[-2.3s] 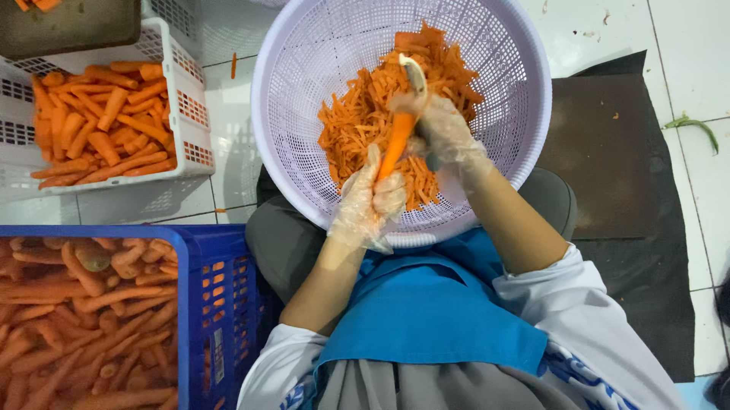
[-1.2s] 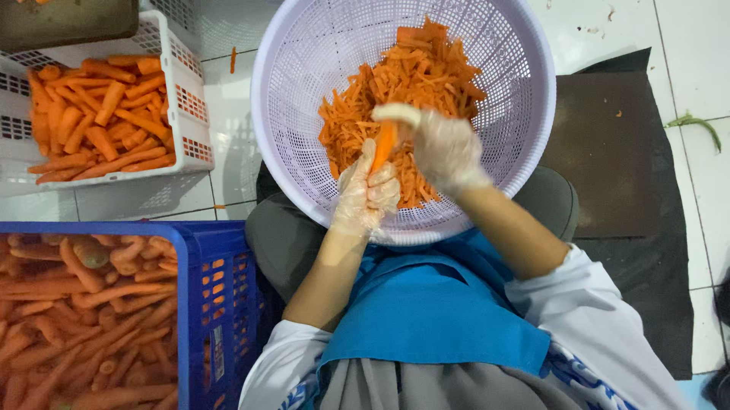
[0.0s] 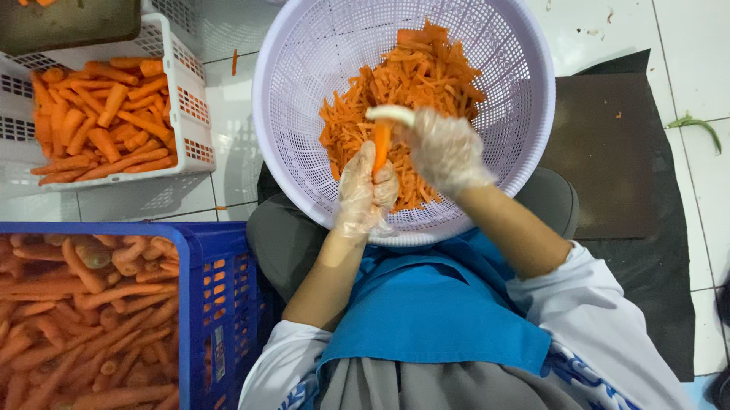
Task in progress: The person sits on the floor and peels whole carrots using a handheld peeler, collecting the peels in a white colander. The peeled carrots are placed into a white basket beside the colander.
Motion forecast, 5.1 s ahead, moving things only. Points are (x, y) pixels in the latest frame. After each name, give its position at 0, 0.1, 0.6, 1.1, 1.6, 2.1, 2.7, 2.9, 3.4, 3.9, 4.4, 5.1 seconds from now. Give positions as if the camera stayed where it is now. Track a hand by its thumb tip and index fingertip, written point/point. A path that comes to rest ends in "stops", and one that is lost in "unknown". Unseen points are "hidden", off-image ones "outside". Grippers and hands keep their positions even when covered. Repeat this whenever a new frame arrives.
white handheld peeler: (396, 115) (422, 85) (426, 85) (438, 93) (482, 83) (461, 108) (451, 86) (394, 136) (395, 131) (401, 127) (408, 115) (385, 154)
small tapered carrot: (382, 146) (388, 143) (404, 133) (407, 145) hidden hidden hidden hidden hidden hidden hidden hidden
short thick carrot: hidden hidden hidden hidden hidden hidden (392, 112) (389, 128) (385, 144) (380, 143) (380, 147) (385, 141)
left hand: (366, 145)/(390, 143) (366, 149)/(395, 142) (387, 146)/(392, 154) (408, 155)/(404, 144) (110, 41)/(125, 54) (415, 61)/(402, 60) (378, 92)/(394, 100) (365, 122)/(394, 120) (359, 135)/(391, 134) (357, 134)/(393, 133) (358, 140)/(392, 147) (362, 141)/(379, 131)
right hand: (404, 123)/(426, 129) (423, 97)/(436, 111) (404, 122)/(404, 110) (415, 126)/(421, 116) (454, 104)/(450, 110) (449, 115)/(446, 121) (450, 106)/(440, 106) (409, 144)/(417, 142) (409, 141)/(419, 138) (411, 134)/(413, 130) (415, 129)/(426, 136) (396, 152)/(412, 147)

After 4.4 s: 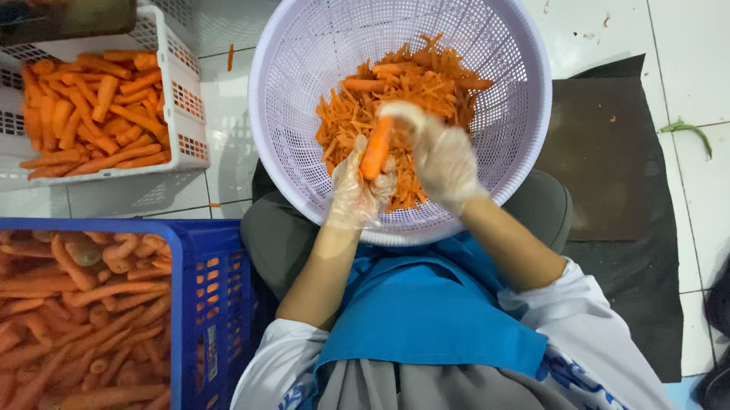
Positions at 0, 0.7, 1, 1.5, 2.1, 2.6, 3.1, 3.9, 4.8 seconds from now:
white handheld peeler: (406, 114) (383, 153) (438, 74) (438, 68) (389, 102) (397, 112) (395, 117) (400, 152) (394, 134)
short thick carrot: (378, 146) (383, 140) (379, 145) (384, 142) (374, 144) (379, 150) (375, 151) (394, 134) (384, 149)
left hand: (355, 138)/(390, 146) (360, 139)/(377, 130) (358, 138)/(378, 140) (356, 138)/(382, 139) (355, 135)/(373, 136) (357, 140)/(385, 140) (355, 143)/(384, 156) (377, 123)/(396, 120) (364, 130)/(394, 141)
right hand: (413, 128)/(423, 136) (394, 151)/(409, 146) (432, 98)/(442, 114) (432, 91)/(435, 106) (403, 112)/(422, 118) (408, 121)/(424, 132) (406, 127)/(421, 130) (404, 156)/(399, 142) (404, 133)/(421, 140)

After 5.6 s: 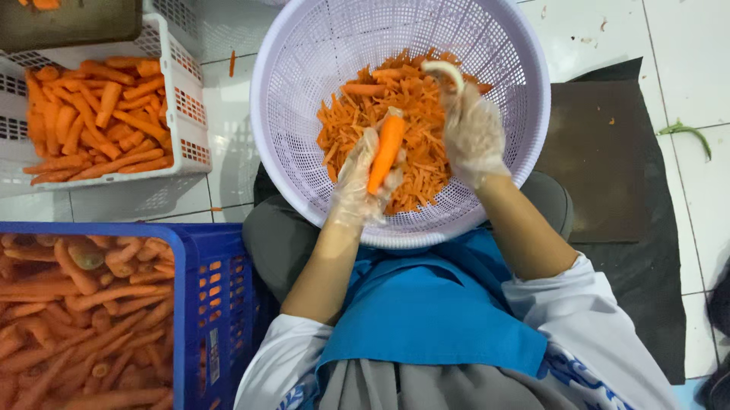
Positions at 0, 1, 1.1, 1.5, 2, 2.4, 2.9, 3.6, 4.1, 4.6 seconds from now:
white handheld peeler: (447, 74) (404, 126) (432, 82) (391, 141) (382, 148) (414, 106) (427, 92) (377, 152) (384, 143) (466, 95)
short thick carrot: (387, 151) (384, 161) (386, 163) (382, 157) (382, 149) (381, 150) (380, 149) (378, 152) (372, 159) (327, 131)
left hand: (362, 133)/(391, 125) (360, 135)/(393, 148) (359, 136)/(393, 146) (360, 129)/(394, 144) (358, 132)/(386, 127) (360, 134)/(385, 115) (355, 131)/(384, 125) (354, 133)/(380, 125) (353, 131)/(388, 132) (311, 122)/(326, 114)
right hand: (441, 96)/(446, 108) (419, 128)/(431, 131) (436, 102)/(447, 115) (404, 134)/(423, 143) (396, 148)/(416, 149) (423, 119)/(421, 119) (432, 116)/(430, 114) (392, 157)/(413, 157) (400, 140)/(416, 144) (470, 110)/(458, 118)

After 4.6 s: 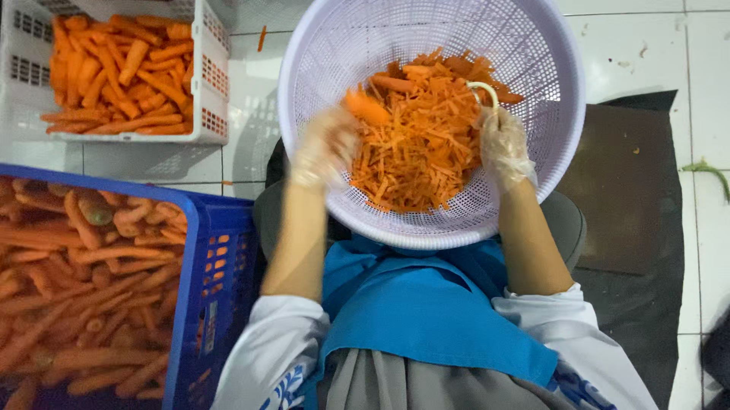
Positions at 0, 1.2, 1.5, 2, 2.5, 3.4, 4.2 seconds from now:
white handheld peeler: (486, 93) (486, 77) (481, 76) (473, 73) (435, 95) (422, 99) (448, 86)
short thick carrot: (360, 108) (231, 13) (201, 24) (148, 44) stops
long slender carrot: (396, 84) (396, 84) (396, 84) (398, 56) (522, 51) (443, 132) (434, 122)
left hand: (328, 106)/(343, 99) (234, 47)/(224, 47) (307, 54)/(297, 52) (402, 84)/(384, 79) (390, 92)/(402, 90) (376, 151)/(407, 153) (366, 146)/(387, 141)
right hand: (489, 110)/(475, 117) (489, 100)/(475, 106) (487, 101)/(473, 107) (473, 94)/(467, 109) (446, 116)/(444, 116) (433, 117)/(444, 131) (441, 116)/(447, 124)

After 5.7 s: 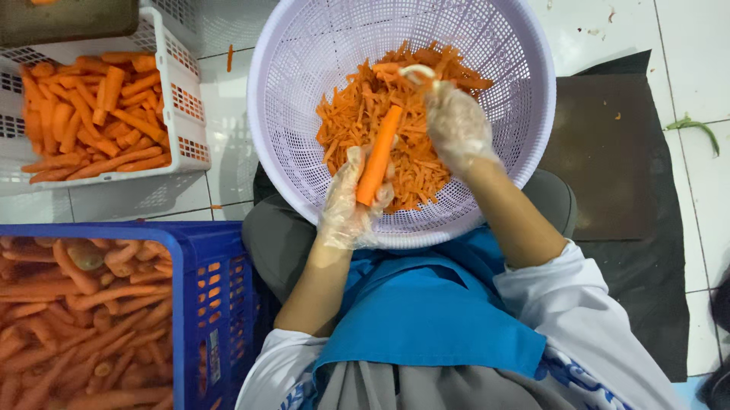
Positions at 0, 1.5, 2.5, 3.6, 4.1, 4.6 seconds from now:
white handheld peeler: (422, 75) (431, 69) (424, 75) (446, 68) (440, 68) (435, 65)
long slender carrot: (379, 156) (366, 147) (394, 162) (385, 155) stops
left hand: (354, 155)/(378, 145) (346, 155)/(376, 145) (373, 156)/(396, 159) (362, 152)/(396, 147) (356, 150)/(390, 144) (355, 151)/(393, 143)
right hand: (425, 98)/(435, 109) (433, 97)/(443, 105) (420, 111)/(421, 111) (436, 85)/(442, 99) (436, 90)/(444, 108) (434, 90)/(439, 106)

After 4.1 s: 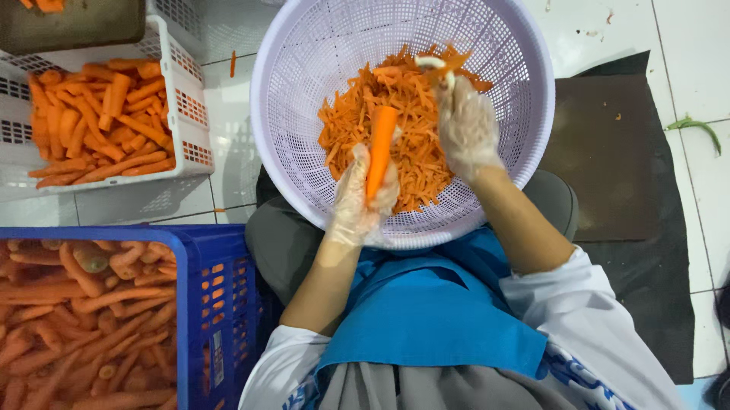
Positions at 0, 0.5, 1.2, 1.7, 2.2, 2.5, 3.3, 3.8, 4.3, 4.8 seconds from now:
white handheld peeler: (438, 68) (433, 66) (396, 117) (435, 66) (425, 74) (377, 147) (436, 67) (409, 82) (451, 70) (466, 83)
long slender carrot: (380, 154) (380, 153) (372, 152) (372, 147) (380, 152) (374, 151) (378, 151) (378, 147) (407, 123) (201, 48)
left hand: (356, 150)/(389, 144) (354, 151)/(392, 143) (354, 142)/(379, 138) (347, 141)/(384, 132) (357, 146)/(388, 141) (354, 146)/(382, 143) (355, 144)/(393, 130) (352, 144)/(388, 154) (405, 156)/(375, 100) (225, 83)/(221, 86)
right hand: (434, 90)/(442, 108) (432, 91)/(437, 107) (405, 128)/(411, 137) (430, 89)/(436, 100) (427, 94)/(438, 106) (393, 143)/(406, 140) (435, 82)/(438, 99) (416, 101)/(422, 110) (419, 94)/(420, 95) (453, 106)/(449, 110)

